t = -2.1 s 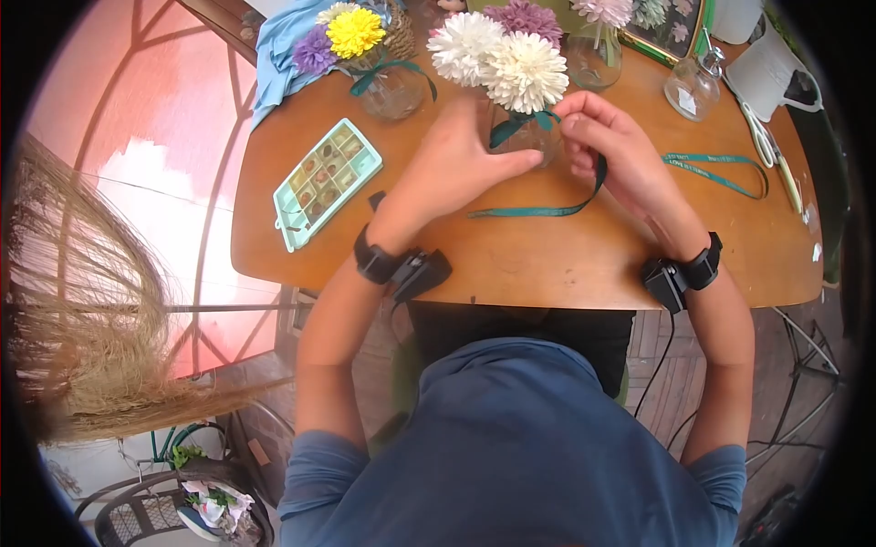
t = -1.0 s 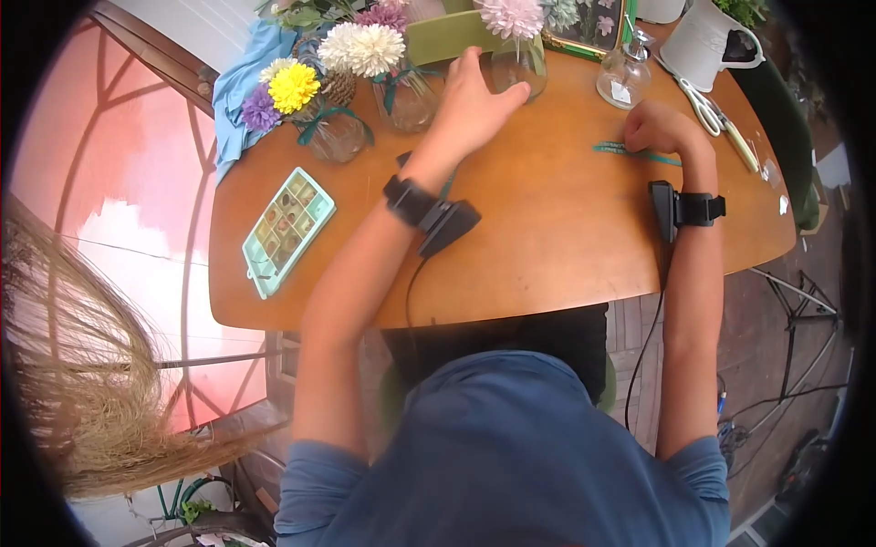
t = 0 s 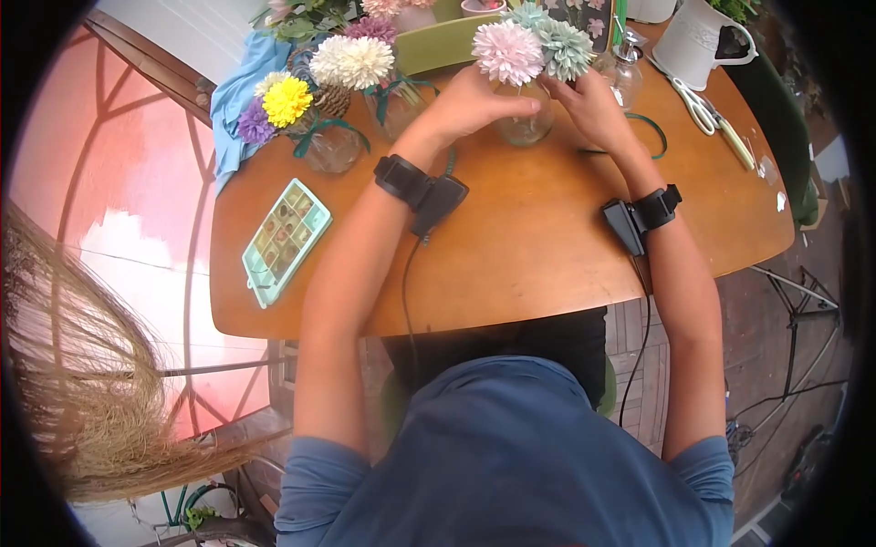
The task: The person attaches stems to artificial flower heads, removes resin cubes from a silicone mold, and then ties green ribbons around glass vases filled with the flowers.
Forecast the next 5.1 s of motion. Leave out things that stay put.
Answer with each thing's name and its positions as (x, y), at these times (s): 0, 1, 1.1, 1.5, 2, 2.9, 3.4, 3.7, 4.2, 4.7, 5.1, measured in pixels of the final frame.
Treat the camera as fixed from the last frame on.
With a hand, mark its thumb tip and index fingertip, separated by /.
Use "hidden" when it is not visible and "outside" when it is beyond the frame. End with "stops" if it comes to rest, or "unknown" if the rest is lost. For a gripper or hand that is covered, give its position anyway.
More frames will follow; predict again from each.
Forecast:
green printed ribbon: (647, 126) (606, 131) (578, 98) (497, 77) (448, 109) (484, 89) (489, 81) (502, 88) (492, 99) (483, 86) (459, 86)
left hand: (542, 108)/(531, 55) (490, 58)/(503, 53) (476, 68)/(488, 63) (342, 129)/(360, 116) (544, 207)/(556, 206) (500, 106)/(514, 120) (503, 112)/(521, 92) (519, 121)/(523, 93) (513, 125)/(506, 125) (470, 138)/(455, 159) (478, 95)/(475, 119)
right hand: (546, 78)/(547, 72) (555, 63)/(551, 71) (562, 66)/(560, 73) (575, 90)/(579, 101) (523, 109)/(519, 124) (524, 116)/(522, 117) (535, 84)/(556, 114) (531, 92)/(541, 116) (533, 92)/(547, 115) (554, 79)/(573, 85) (549, 84)/(565, 88)

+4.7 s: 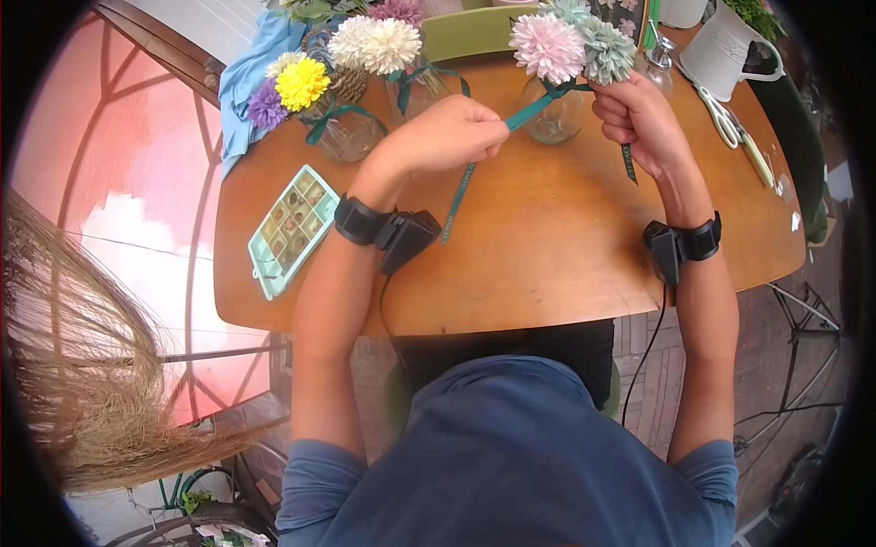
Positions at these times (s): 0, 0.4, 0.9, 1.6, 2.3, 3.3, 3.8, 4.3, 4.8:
left hand: (500, 135)/(483, 155) (517, 90)/(511, 116) (485, 88)/(473, 99) (543, 124)/(534, 119) (554, 137)/(547, 123) (527, 100)/(534, 102) (530, 108)/(539, 112) (550, 121)/(563, 124) (573, 123)/(576, 117)
right hand: (593, 80)/(612, 89) (587, 85)/(604, 91) (607, 75)/(614, 80) (570, 111)/(563, 122) (568, 118)/(565, 114) (567, 102)/(562, 105) (577, 85)/(582, 96) (581, 83)/(575, 97) (579, 95)/(572, 107)

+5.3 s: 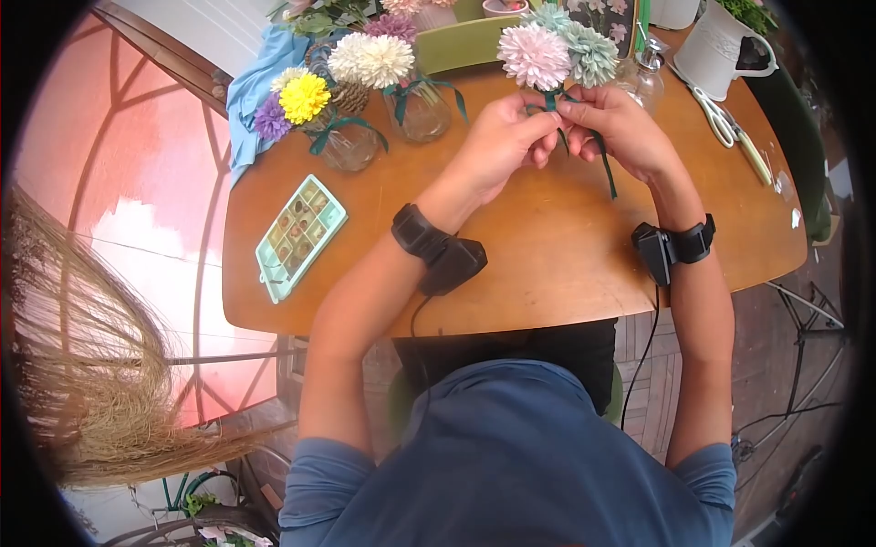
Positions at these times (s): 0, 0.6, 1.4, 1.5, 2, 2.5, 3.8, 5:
left hand: (558, 113)/(559, 115) (553, 113)/(555, 116) (555, 112)/(557, 120) (556, 112)/(556, 117) (558, 121)/(556, 96) (549, 115)/(544, 104) (552, 110)/(557, 112) (559, 113)/(563, 118)
right hand: (562, 106)/(558, 120) (559, 102)/(558, 115) (563, 97)/(572, 116) (563, 99)/(572, 115) (564, 103)/(573, 120) (562, 102)/(568, 123) (568, 94)/(572, 93) (569, 105)/(570, 108)

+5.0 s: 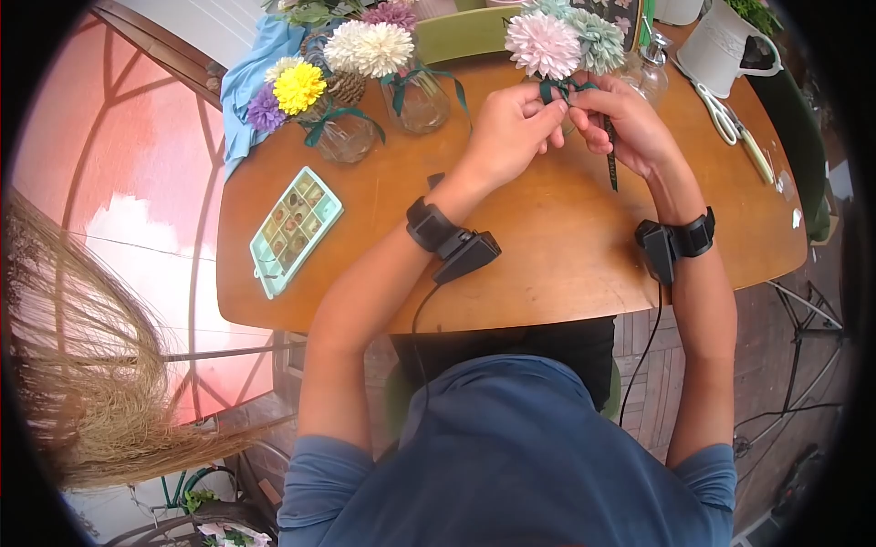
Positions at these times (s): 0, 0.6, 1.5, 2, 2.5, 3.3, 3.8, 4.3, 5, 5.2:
round glass vase with pink and mint flowers: (561, 114) (561, 114) (561, 114) (561, 114) (561, 114) (561, 114) (517, 70) (524, 76) (512, 70) (512, 70)
green printed ribbon: (560, 89) (557, 87) (529, 71) (515, 51) (515, 51) (546, 50) (564, 67) (624, 49) (656, 92) (632, 123)
left hand: (564, 105)/(568, 111) (544, 100)/(546, 98) (519, 129)/(510, 117) (478, 171)/(473, 168) (465, 149)/(460, 151) (577, 93)/(580, 98) (524, 83)/(489, 48) (541, 58)/(511, 28) (479, 120)/(447, 95) (432, 115)/(388, 99)
right hand: (575, 98)/(575, 100) (602, 76)/(601, 99) (540, 100)/(561, 65) (538, 100)/(553, 70) (538, 99)/(548, 76) (558, 83)/(554, 53) (568, 68)/(545, 73) (706, 58)/(690, 80) (769, 75)/(750, 57) (678, 42)/(646, 33)

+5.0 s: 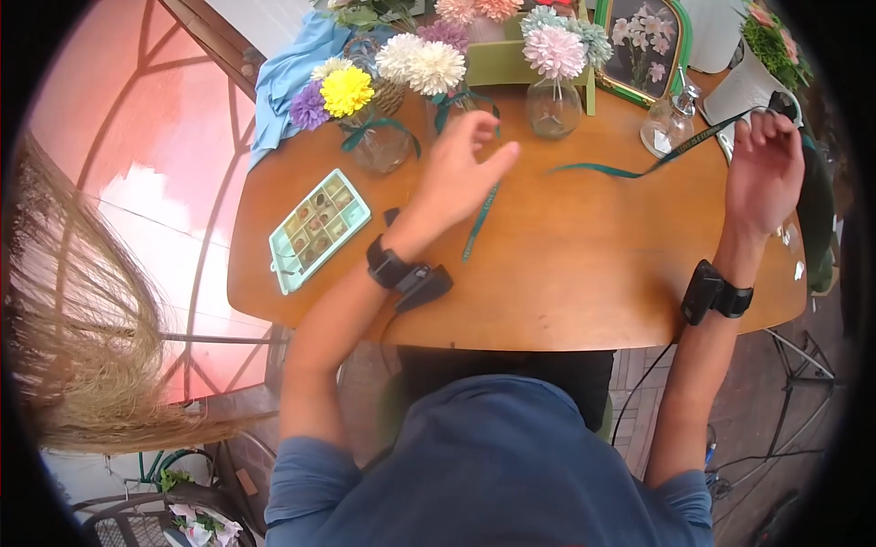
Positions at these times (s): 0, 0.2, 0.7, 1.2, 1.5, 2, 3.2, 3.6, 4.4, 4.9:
tapered clear glass vase: (456, 114) (456, 114) (481, 132) (479, 133) (482, 134) (485, 132) (477, 127) stops
green printed ribbon: (486, 208) (486, 208) (486, 208) (494, 166) (487, 148) (645, 125) (398, 220) (448, 215) (511, 219) (659, 169)
green printed ribbon: (684, 146) (660, 174) (545, 189) (519, 206) (513, 196) (694, 196) (425, 244) (514, 256) (598, 215) (684, 188)
green printed ribbon: (371, 126) (371, 126) (371, 126) (371, 126) (371, 126) (371, 126) (356, 133) (464, 154) (650, 168) (677, 176)
yellow, purple and cream flower bunch: (333, 93) (333, 93) (333, 93) (333, 93) (333, 93) (333, 93) (333, 93) (333, 93) (333, 93) (351, 78)
left hand: (519, 152)/(490, 122) (475, 140)/(433, 117) (487, 120)/(449, 88) (491, 126)/(450, 81) (490, 124)/(448, 88) (489, 125)/(442, 95) (381, 135)/(358, 114) (380, 133)/(353, 116) (347, 110)/(292, 84) (374, 95)/(348, 64)
right hand: (790, 141)/(775, 124) (713, 104)/(685, 92) (552, 151)/(538, 133) (483, 115)/(485, 122) (575, 127)/(566, 122) (804, 208)/(803, 222) (385, 126)/(376, 134) (617, 190)/(613, 208) (618, 194)/(625, 185) (627, 217)/(626, 208)

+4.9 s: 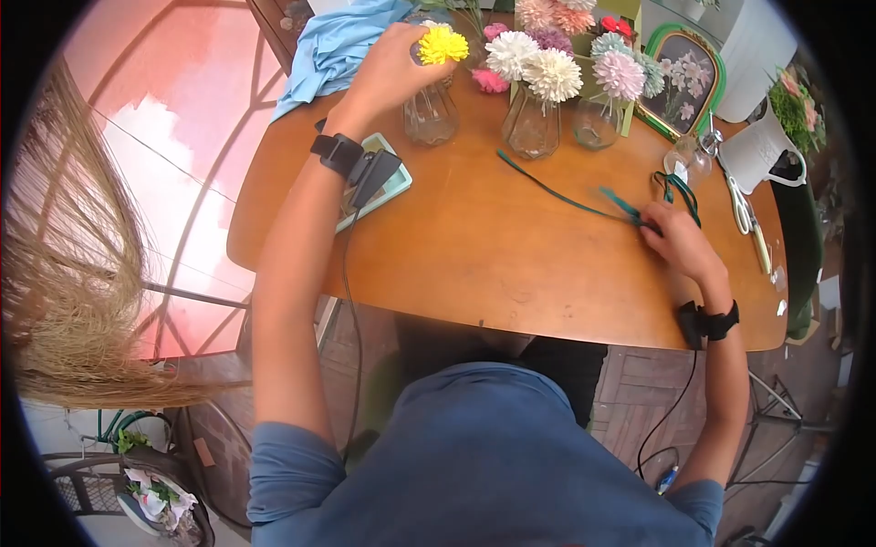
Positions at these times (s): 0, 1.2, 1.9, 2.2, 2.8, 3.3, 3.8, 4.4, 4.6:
yellow, purple and cream flower bunch: (430, 45) (577, 178) (564, 194) (575, 187) stops
white, cream and mauve flower bunch: (537, 60) (537, 60) (537, 60) (537, 60) (551, 58) (603, 90) (596, 138) (583, 142) (558, 116)
bunch of thin white stems: (428, 98) hidden (610, 188) (648, 165) (605, 180) hidden hidden hidden hidden
bunch of thin white stems: (532, 118) (532, 118) (532, 118) (532, 118) (541, 115) (610, 150) (602, 168) (595, 182) (592, 168)
left hand: (452, 67)/(429, 32) (594, 190)/(592, 157) (572, 207)/(570, 172) (585, 194)/(580, 143) (567, 79)/(563, 47) (613, 99)/(613, 64) (609, 158)/(613, 127) (599, 154)/(596, 124) (579, 120)/(569, 107)
right hand: (650, 229)/(650, 222) (577, 205)/(571, 223) (613, 198)/(613, 219) (651, 174)/(652, 181) (622, 188)/(622, 183) (624, 147)/(619, 126) (602, 167)/(584, 155) (596, 174)/(593, 170) (611, 178)/(619, 180)

